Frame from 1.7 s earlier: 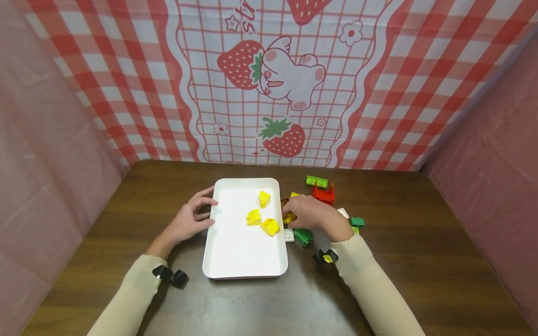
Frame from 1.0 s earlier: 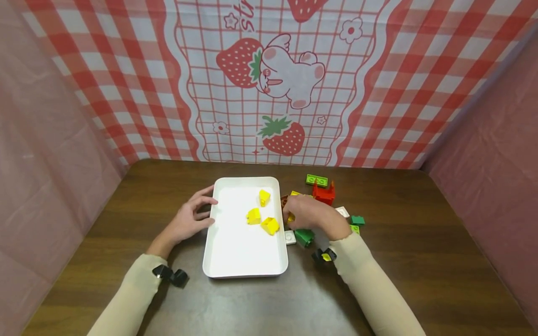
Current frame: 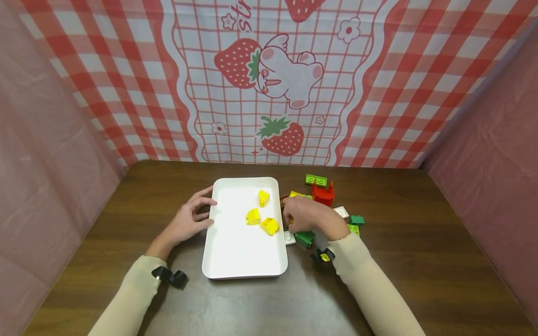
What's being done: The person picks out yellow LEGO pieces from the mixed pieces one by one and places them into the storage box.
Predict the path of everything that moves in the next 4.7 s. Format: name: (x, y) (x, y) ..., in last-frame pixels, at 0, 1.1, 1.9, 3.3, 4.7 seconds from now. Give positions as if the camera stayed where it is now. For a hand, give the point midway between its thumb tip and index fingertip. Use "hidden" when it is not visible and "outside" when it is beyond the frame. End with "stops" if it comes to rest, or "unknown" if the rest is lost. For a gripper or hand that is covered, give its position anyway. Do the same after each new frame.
yellow LEGO brick: hidden (293, 215) (296, 204) (290, 183) hidden
right hand: (293, 231) (295, 224) (294, 211) (288, 189) (281, 195)

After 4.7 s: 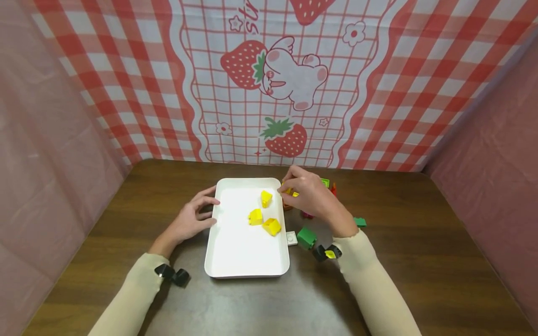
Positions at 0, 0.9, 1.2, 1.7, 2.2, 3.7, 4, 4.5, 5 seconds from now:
yellow LEGO brick: hidden (270, 199) (261, 203) (259, 207) (259, 215) (258, 235) stops
right hand: (284, 195) (268, 205) (259, 208) (257, 212) (258, 221) (262, 245) (262, 245) (263, 246) (258, 247)

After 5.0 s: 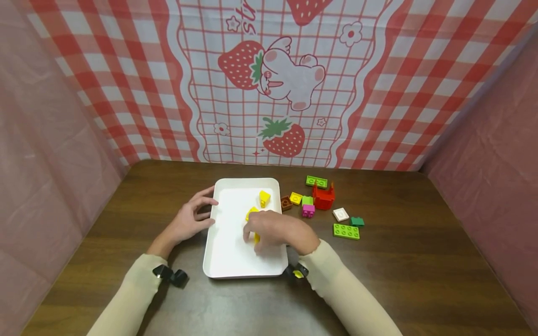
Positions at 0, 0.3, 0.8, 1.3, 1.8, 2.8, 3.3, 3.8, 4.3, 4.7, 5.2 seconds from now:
right hand: (256, 247) (254, 244) (257, 236) (263, 225) (276, 208) (294, 190) (291, 187) (292, 194) (293, 198) (291, 200) (290, 201)

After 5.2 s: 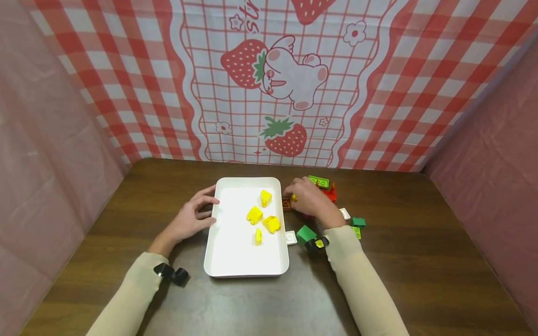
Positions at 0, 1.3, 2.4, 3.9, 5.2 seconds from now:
yellow LEGO brick: (294, 198) (297, 201) (298, 199) (295, 198) (274, 188)
right hand: (291, 200) (296, 207) (297, 206) (292, 205) (273, 195)

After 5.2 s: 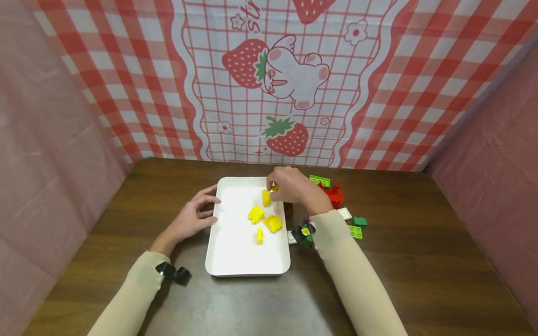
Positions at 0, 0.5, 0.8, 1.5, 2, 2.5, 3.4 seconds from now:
yellow LEGO brick: (275, 188) (264, 184) (256, 182) (246, 189) (246, 196) (248, 200) hidden
right hand: (274, 194) (263, 190) (256, 190) (246, 196) (247, 203) (249, 208) unknown

